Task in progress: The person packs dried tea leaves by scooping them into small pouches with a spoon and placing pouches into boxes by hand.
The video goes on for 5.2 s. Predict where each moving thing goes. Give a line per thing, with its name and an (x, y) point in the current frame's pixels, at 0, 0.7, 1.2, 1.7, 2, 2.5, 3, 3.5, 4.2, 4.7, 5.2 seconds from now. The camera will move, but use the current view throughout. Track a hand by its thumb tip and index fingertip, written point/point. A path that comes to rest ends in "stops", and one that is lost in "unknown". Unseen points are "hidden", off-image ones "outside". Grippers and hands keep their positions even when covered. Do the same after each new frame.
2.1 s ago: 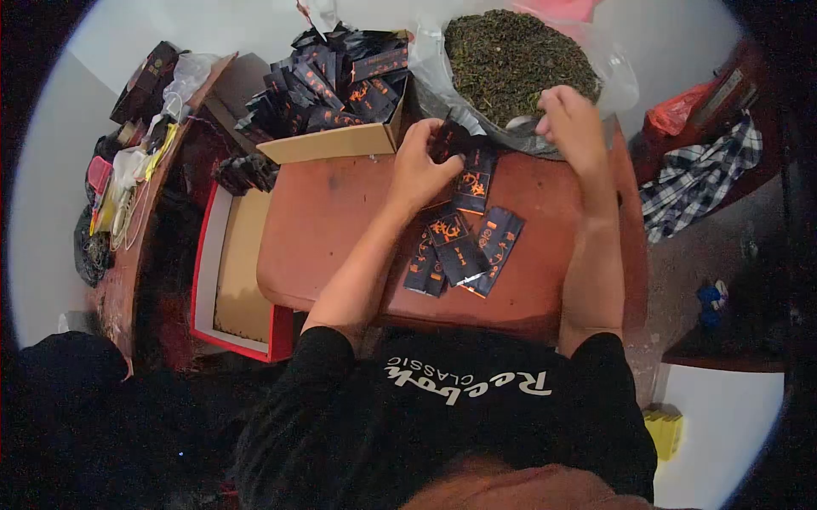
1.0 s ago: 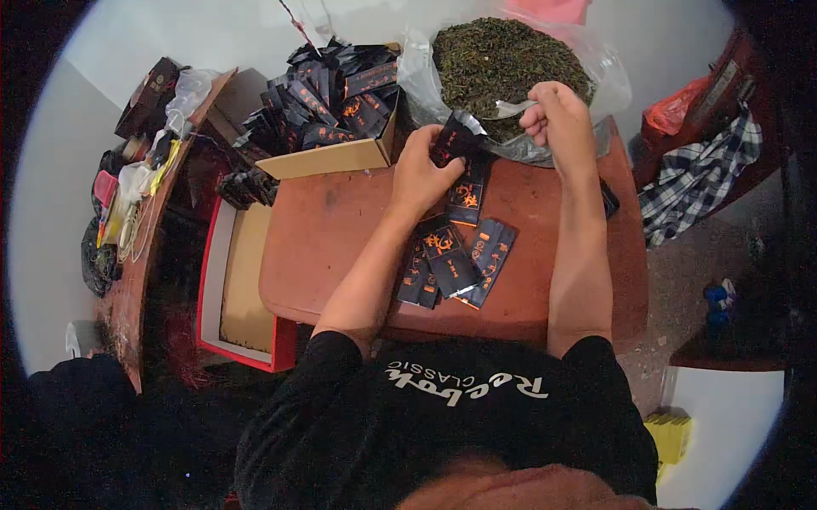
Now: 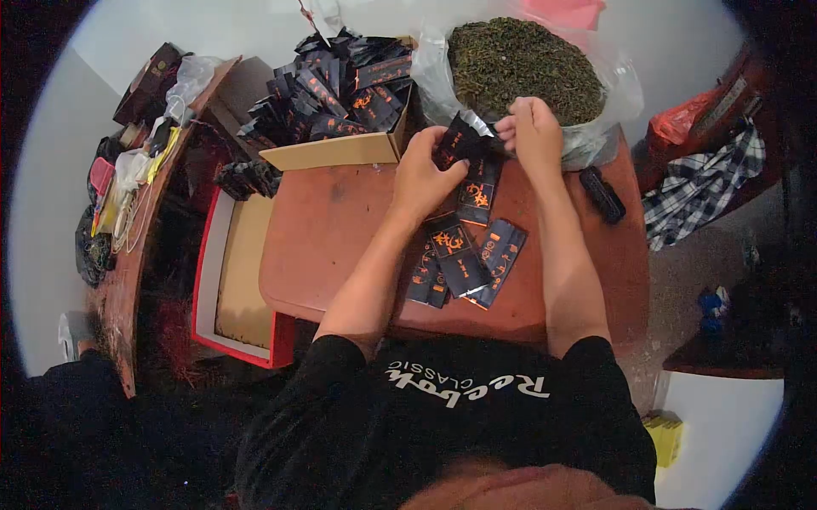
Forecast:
metal spoon: (502, 124) (510, 111) (531, 105) (494, 124) (527, 104) (518, 117) (530, 107) (521, 109) (532, 120) (509, 128) (526, 111)
right hand: (519, 99)/(509, 110) (536, 96)/(527, 101) (562, 88)/(547, 94) (501, 120)/(502, 114) (550, 93)/(541, 96) (540, 97)/(533, 104) (558, 96)/(547, 101) (550, 91)/(537, 101) (555, 96)/(552, 107) (535, 101)/(527, 108) (556, 88)/(543, 100)

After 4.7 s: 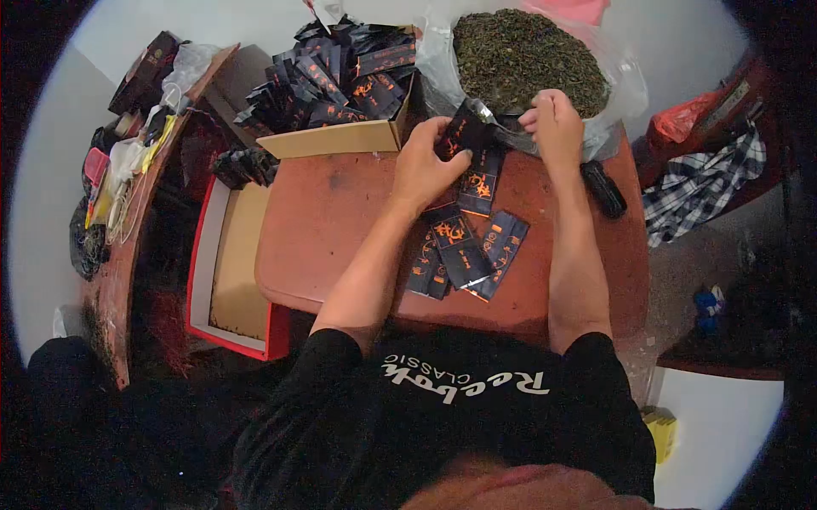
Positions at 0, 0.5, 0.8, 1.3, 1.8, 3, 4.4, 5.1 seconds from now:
metal spoon: (513, 119) (533, 102) (491, 123) (513, 98) (603, 169) (564, 171) (539, 184) (536, 188)
black and orange tea pouch: (465, 130) (465, 131) (463, 131) (462, 128) (250, 179) (269, 178) hidden hidden
black and orange tea pouch: (479, 181) (479, 181) (479, 181) (479, 181) (479, 181) (479, 181) (479, 181) (488, 165)
left hand: (467, 154)/(448, 124) (466, 154)/(448, 125) (467, 154)/(448, 124) (461, 152)/(441, 119) (263, 207)/(239, 182) (276, 191)/(254, 176) (255, 180)/(248, 168) (495, 185)/(473, 146)
right hand: (541, 93)/(532, 100) (564, 81)/(550, 92) (499, 116)/(500, 114) (545, 95)/(534, 91) (639, 175)/(628, 173) (597, 172)/(592, 172) (558, 171)/(560, 170) (548, 180)/(550, 183)

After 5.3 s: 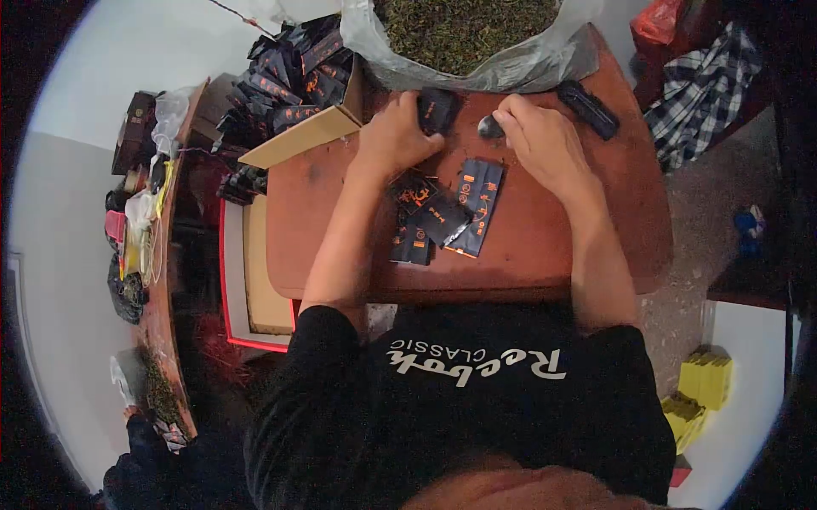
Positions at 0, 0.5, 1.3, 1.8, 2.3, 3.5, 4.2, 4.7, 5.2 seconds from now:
metal spoon: (492, 126) (484, 92) (444, 121) (438, 118) (443, 121) (537, 52) (526, 29) (521, 27) (459, 57)
black and orange tea pouch: (435, 113) (409, 120) (424, 129) (418, 125) (425, 127) (415, 103) (410, 102) (406, 100) (403, 101)
left hand: (435, 134)/(412, 102) (409, 143)/(392, 99) (423, 148)/(407, 109) (423, 148)/(399, 111) (427, 148)/(405, 116) (422, 121)/(398, 94) (419, 121)/(391, 97) (414, 120)/(386, 97) (409, 123)/(384, 99)
right hand: (501, 114)/(508, 117) (526, 93)/(514, 88) (471, 125)/(465, 123) (465, 118)/(455, 116) (476, 112)/(464, 117) (555, 47)/(553, 48) (536, 15)/(532, 20) (540, 11)/(534, 14) (478, 31)/(474, 40)

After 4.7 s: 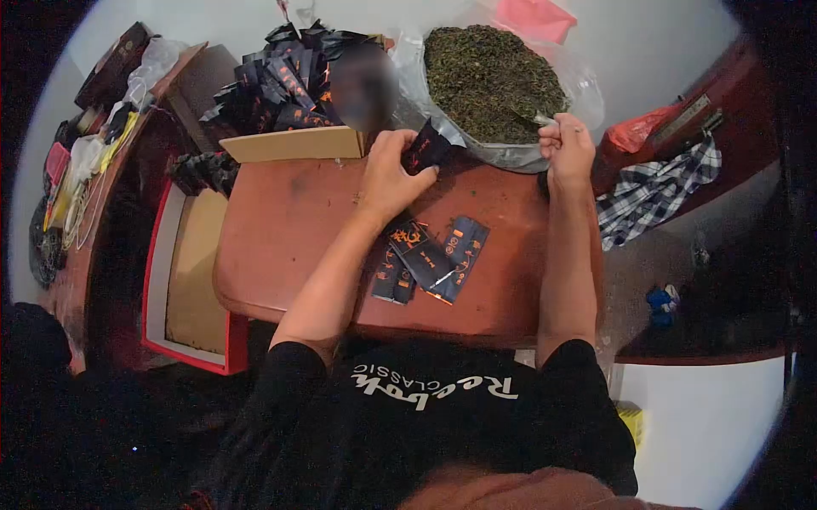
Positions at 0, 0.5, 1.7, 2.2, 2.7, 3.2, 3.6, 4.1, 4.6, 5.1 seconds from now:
metal spoon: (543, 121) (501, 132) (522, 139) (520, 123) (505, 128) (513, 131) (519, 133) (496, 131) (514, 123) (479, 142)
right hand: (564, 116)/(557, 115) (527, 120)/(517, 124) (535, 113)/(531, 123) (546, 115)/(538, 117) (536, 118)/(526, 121) (463, 151)/(462, 146) (544, 114)/(538, 127) (516, 115)/(509, 118) (541, 115)/(533, 119) (501, 118)/(495, 127)

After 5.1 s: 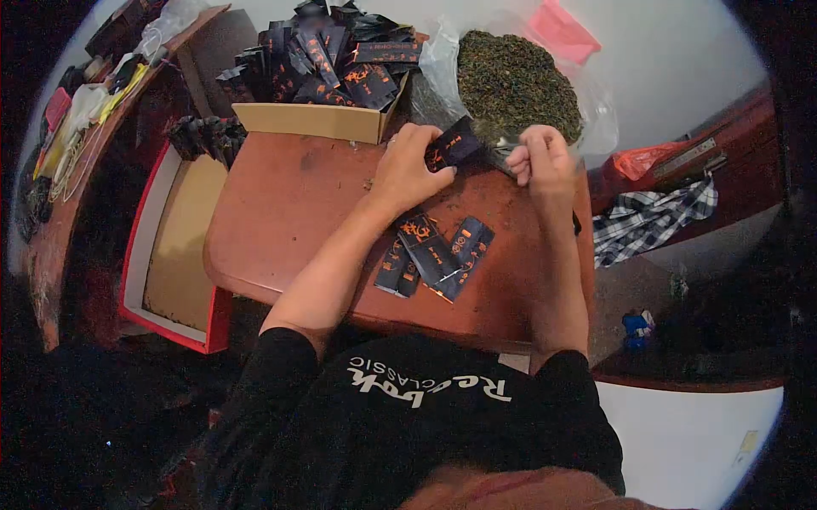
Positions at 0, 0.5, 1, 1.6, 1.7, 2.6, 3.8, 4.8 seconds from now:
metal spoon: (506, 148) (498, 154) (555, 177) (543, 186) (539, 185) (530, 184) (535, 185) (533, 202)
black and orange tea pouch: (454, 145) (461, 142) (224, 154) (204, 158) (206, 154) (216, 155) hidden hidden
black and orange tea pouch: (428, 247) (428, 247) (428, 247) (428, 247) (428, 247) (428, 247) (428, 247) (431, 204)
left hand: (448, 170)/(438, 135) (445, 167)/(431, 132) (239, 180)/(215, 156) (215, 168)/(197, 159) (217, 166)/(198, 157) (219, 176)/(200, 155) (210, 157)/(204, 139) (412, 220)/(440, 182)
right hand: (531, 129)/(522, 136) (520, 157)/(520, 145) (585, 193)/(576, 188) (572, 199)/(566, 198) (567, 198)/(563, 194) (554, 195)/(552, 193) (561, 202)/(554, 196) (557, 219)/(548, 212)

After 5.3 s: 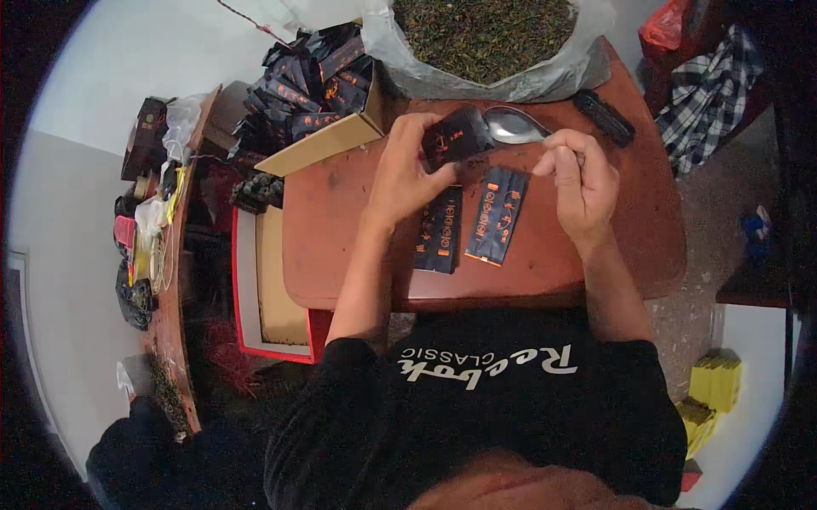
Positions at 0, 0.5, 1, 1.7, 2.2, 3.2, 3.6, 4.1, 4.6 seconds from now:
metal spoon: (523, 129) (507, 136) (505, 144) (519, 86) (478, 77) (486, 50) (462, 70) (467, 48) (504, 65)
black and orange tea pouch: (456, 138) (467, 147) (466, 148) (450, 116) (445, 101) stops
left hand: (450, 168)/(438, 123) (464, 170)/(457, 121) (468, 168)/(457, 126) (459, 140)/(440, 113) (455, 124)/(430, 99) (447, 126)/(416, 96) stops
right hand: (561, 146)/(552, 138) (540, 150)/(530, 146) (549, 137)/(531, 141) (568, 74)/(555, 80) (486, 44)/(484, 55) (510, 20)/(502, 33) (474, 44)/(476, 56) (489, 30)/(488, 34) (512, 33)/(512, 44)

